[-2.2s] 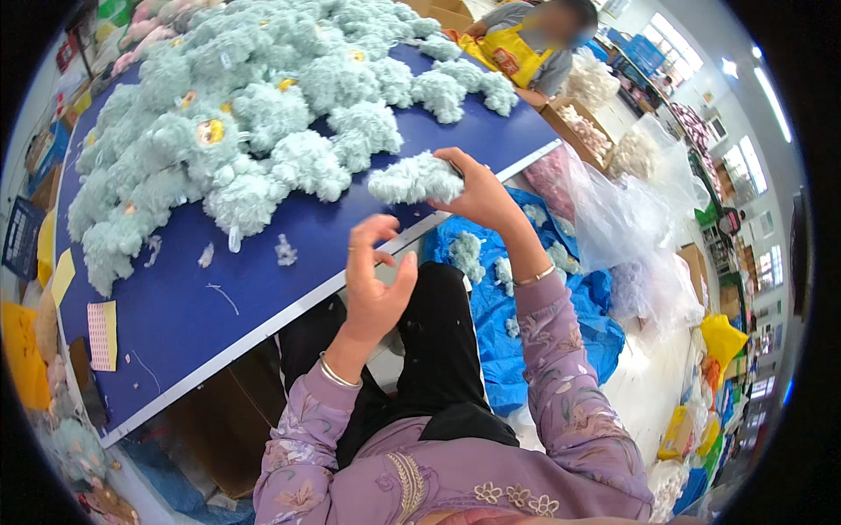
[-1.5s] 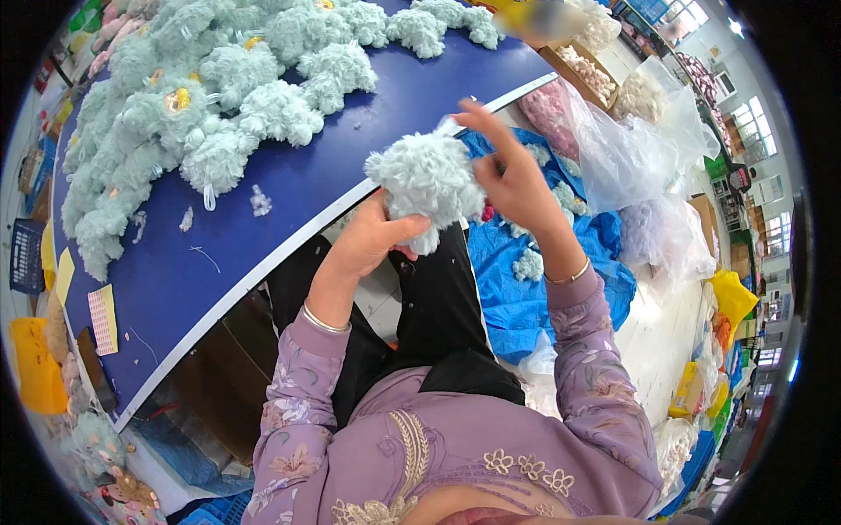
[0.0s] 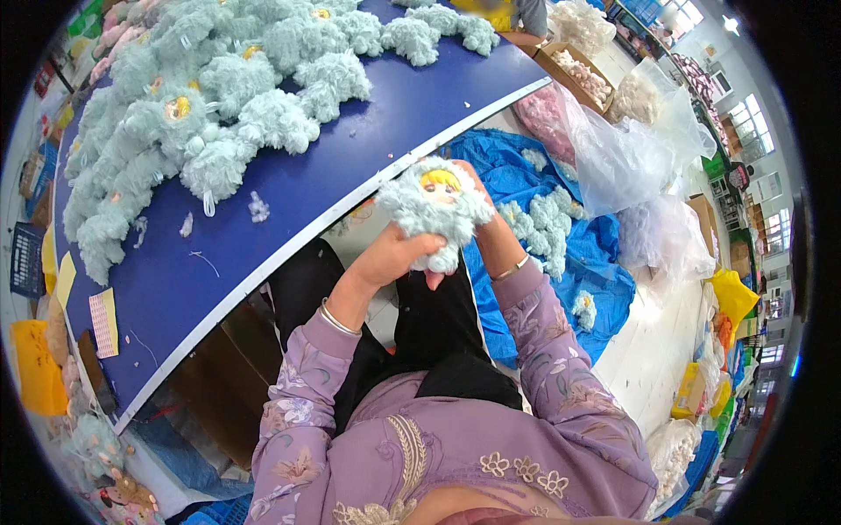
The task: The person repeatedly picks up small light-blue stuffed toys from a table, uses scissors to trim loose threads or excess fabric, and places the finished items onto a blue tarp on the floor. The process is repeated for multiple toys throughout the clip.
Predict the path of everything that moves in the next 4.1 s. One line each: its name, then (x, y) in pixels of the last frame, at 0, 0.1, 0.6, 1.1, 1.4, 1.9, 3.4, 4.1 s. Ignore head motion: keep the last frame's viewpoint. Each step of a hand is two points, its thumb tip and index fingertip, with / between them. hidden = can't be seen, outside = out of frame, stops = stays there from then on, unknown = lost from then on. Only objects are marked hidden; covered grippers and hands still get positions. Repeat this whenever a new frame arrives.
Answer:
small dark thread snips with red cord: hidden hidden (501, 180) (543, 185) (399, 123) (380, 112) (468, 133) hidden
light-blue plush doll: (434, 210) (426, 196) (431, 195) (515, 215) hidden hidden hidden hidden
light-blue plush doll: (331, 83) (331, 83) (331, 83) (331, 83) (331, 83) (357, 90) (432, 208) (435, 207)
left hand: (439, 242)/(452, 235) (430, 228)/(446, 221) (418, 195)/(414, 186) (422, 204)/(419, 200) (431, 214)/(429, 217) (422, 214)/(422, 219) (443, 233)/(440, 205) (450, 236)/(452, 229)
right hand: (437, 166)/(426, 170) (456, 147)/(441, 156) (465, 182)/(470, 182) (522, 187)/(527, 182) (380, 134)/(385, 119) (375, 121)/(385, 111) (439, 142)/(438, 157) (458, 183)/(447, 160)

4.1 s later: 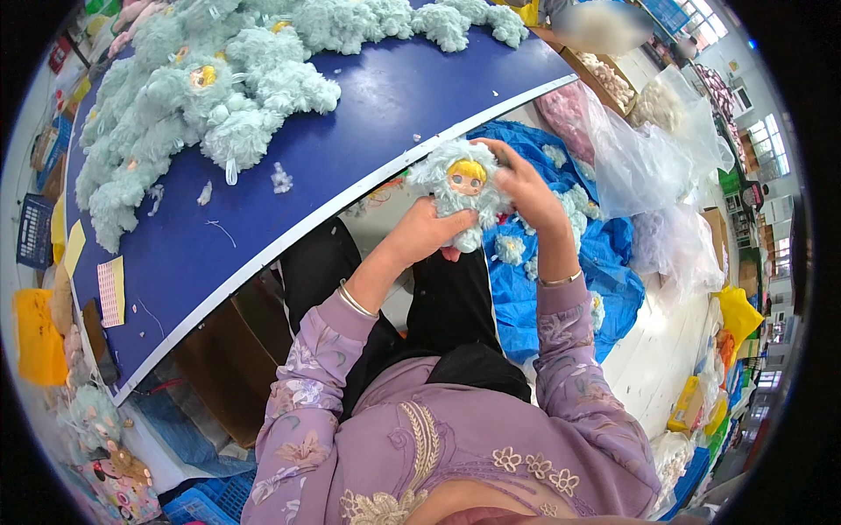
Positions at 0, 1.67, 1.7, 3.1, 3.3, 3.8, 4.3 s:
small dark thread snips with red cord: hidden (493, 188) (491, 191) (581, 181) (516, 177) (506, 161) (517, 159)
light-blue plush doll: (300, 89) (429, 185) (428, 186) hidden hidden hidden hidden
light-blue plush doll: (238, 135) (238, 135) (238, 135) (244, 131) (283, 126) (428, 183) (448, 169)
left hand: (474, 221)/(476, 214) (420, 165)/(417, 153) (419, 164)/(418, 155) (285, 125)/(264, 104) (300, 151)/(283, 113) (394, 149)/(406, 144) (437, 166)/(429, 149)
right hand: (486, 168)/(475, 145) (452, 198)/(466, 182) (448, 202)/(464, 186) (552, 177)/(552, 175) (485, 180)/(485, 177) (484, 159)/(470, 152) (487, 153)/(484, 151)

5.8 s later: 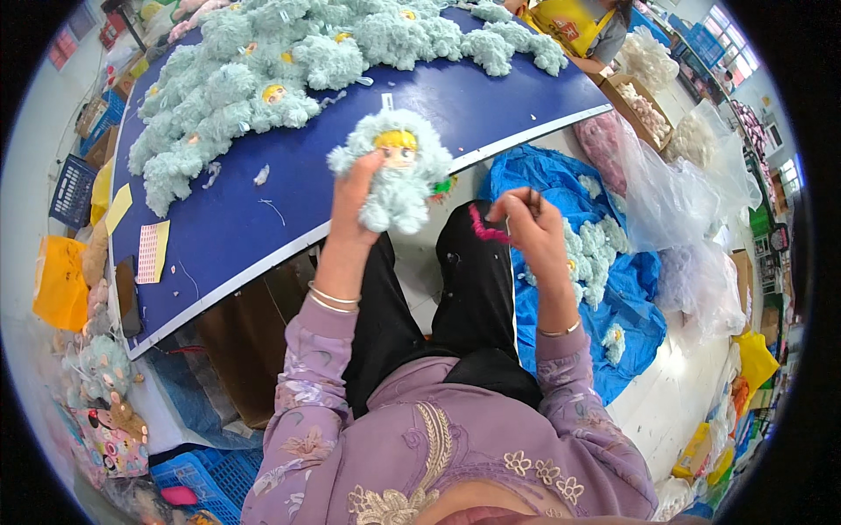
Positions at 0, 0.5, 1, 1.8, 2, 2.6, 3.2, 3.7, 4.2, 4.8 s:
small dark thread snips with red cord: (534, 206) (514, 218) (546, 157) (637, 189) (601, 175) (436, 136) (444, 133) (482, 162) (521, 184) (524, 209)
light-blue plush doll: (393, 168) (458, 165) (502, 219) hidden hidden hidden hidden hidden hidden hidden
light-blue plush doll: hidden hidden hidden hidden hidden (259, 184) (369, 163) (385, 157) (492, 247) (495, 246)
light-blue plush doll: hidden hidden hidden hidden hidden (285, 138) (394, 109) stops
left hand: (375, 153)/(384, 136) (467, 166)/(463, 146) (509, 239)/(501, 203) (174, 129)/(184, 127) (137, 132)/(139, 134) (252, 113)/(231, 110) (371, 93)/(344, 68) (389, 184)/(391, 168) (493, 269)/(498, 258) (506, 272)/(509, 258)
right hand: (508, 200)/(502, 205) (475, 216)/(492, 208) (526, 161)/(522, 160) (621, 182)/(617, 188) (551, 150)/(543, 155) (416, 138)/(417, 133) (423, 132)/(433, 121) (466, 159)/(453, 169) (498, 187)/(496, 200) (507, 207)/(492, 220)

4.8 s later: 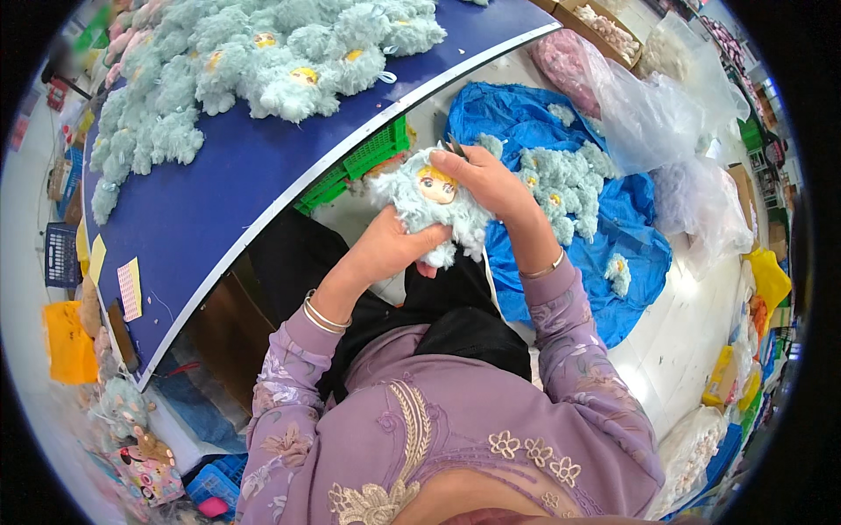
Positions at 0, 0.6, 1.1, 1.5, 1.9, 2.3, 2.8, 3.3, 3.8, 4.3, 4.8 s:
small dark thread snips with red cord: (456, 152) (492, 130) (497, 128) (492, 135) (551, 155) (598, 174) (514, 151) (459, 131) (467, 152) (583, 160) (511, 171)
light-blue plush doll: (431, 201) (451, 166) (455, 159) (455, 170) (456, 182) (559, 187) hidden hidden hidden hidden hidden
light-blue plush doll: (293, 89) (293, 89) (293, 89) (293, 89) (293, 89) (293, 89) (316, 107) (416, 177) (434, 186) (540, 188) hidden
light-blue plush doll: (259, 59) (259, 59) (259, 59) (259, 59) (259, 59) (259, 59) (259, 59) (259, 59) (259, 59) (259, 59) (245, 96)
left hand: (449, 227)/(452, 210) (424, 197)/(414, 174) (440, 232)/(432, 244) (436, 190)/(426, 177) (437, 186)/(443, 180) (301, 99)/(288, 86) (313, 143)/(293, 138) (416, 194)/(426, 178) (447, 218)/(450, 206) (343, 134)/(341, 113) (248, 111)/(237, 92)
right hand: (431, 155)/(426, 172) (460, 135)/(462, 136) (479, 123)/(463, 135) (479, 133)/(453, 144) (480, 143)/(445, 160) (573, 164)/(581, 167) (485, 153)/(485, 150) (424, 155)/(427, 134) (449, 148)/(429, 158) (552, 163)/(564, 150) (485, 176)/(487, 174)

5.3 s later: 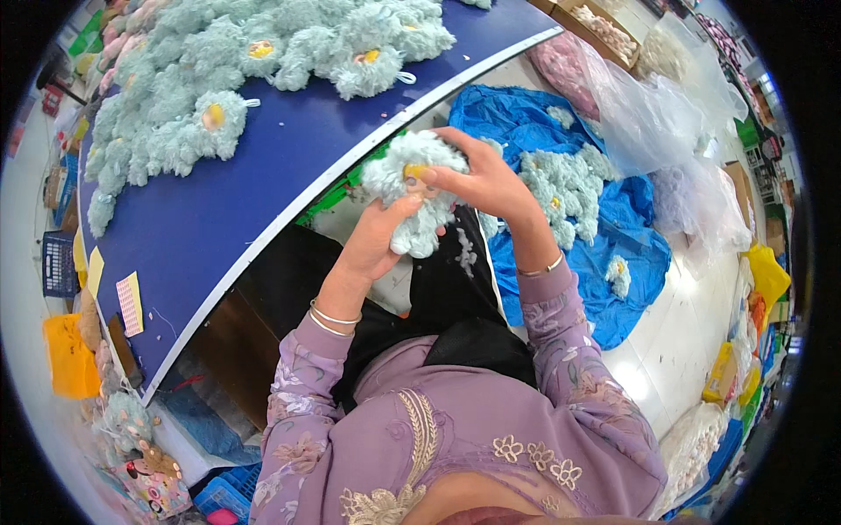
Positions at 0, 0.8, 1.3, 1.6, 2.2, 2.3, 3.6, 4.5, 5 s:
small dark thread snips with red cord: hidden hidden (523, 168) (457, 172) (487, 156) (487, 158) (490, 165) (600, 153) (557, 154)
light-blue plush doll: (415, 188) (466, 215) hidden hidden hidden hidden hidden hidden hidden
light-blue plush doll: (213, 123) (213, 123) (226, 118) (358, 166) (417, 185) (415, 186) hidden hidden hidden
light-blue plush doll: (365, 66) (365, 66) (365, 66) (365, 66) (365, 66) (365, 66) (405, 135) (560, 103) hidden
left hand: (415, 201)/(429, 180) (448, 246)/(442, 228) (254, 121)/(229, 99) (313, 145)/(350, 123) (409, 204)/(389, 147) (414, 197)/(399, 155) (377, 124)/(397, 118) (241, 364)/(426, 335) outside
right hand: (431, 171)/(431, 141) (489, 192)/(475, 178) (500, 174)/(501, 168) (421, 186)/(418, 161) (463, 156)/(453, 167) (466, 158)/(458, 169) (446, 180)/(460, 137) (570, 145)/(591, 126) (526, 150)/(531, 137)

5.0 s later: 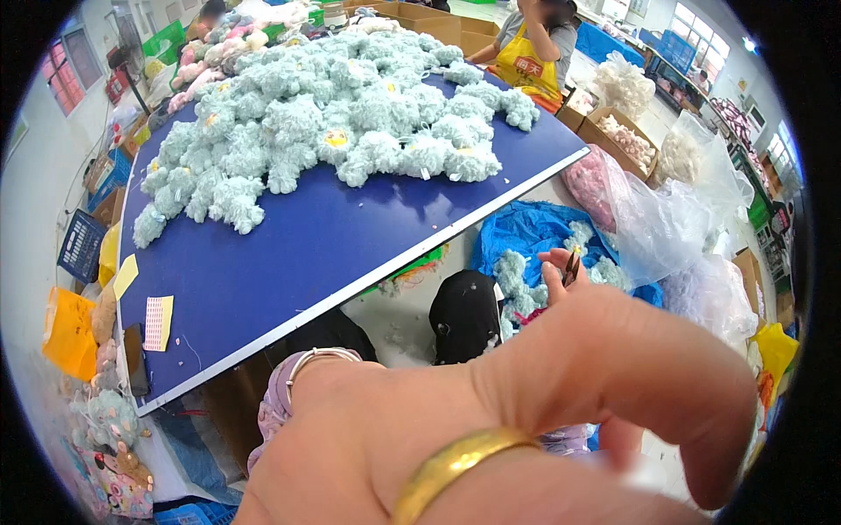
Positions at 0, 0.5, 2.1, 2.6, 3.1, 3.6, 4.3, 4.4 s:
small dark thread snips with red cord: (572, 268) (545, 247) (467, 270) hidden hidden hidden hidden (520, 271)
light-blue plush doll: (472, 161) (472, 161) (432, 266) (440, 290) (458, 312) (462, 297) hidden hidden
left hand: (460, 520)/outside (324, 508)/outside (442, 296)/(453, 282) (439, 315)/(460, 309) (472, 347)/(476, 341) (453, 330)/(471, 335) (370, 161)/(365, 128) (370, 166)/(365, 131)
right hand: (546, 264)/(551, 253) (519, 242)/(518, 238) (444, 286)/(453, 283) (449, 285)/(458, 248) (454, 279)/(441, 300) (477, 260)/(458, 271) (520, 274)/(524, 269) (498, 283)/(500, 277)

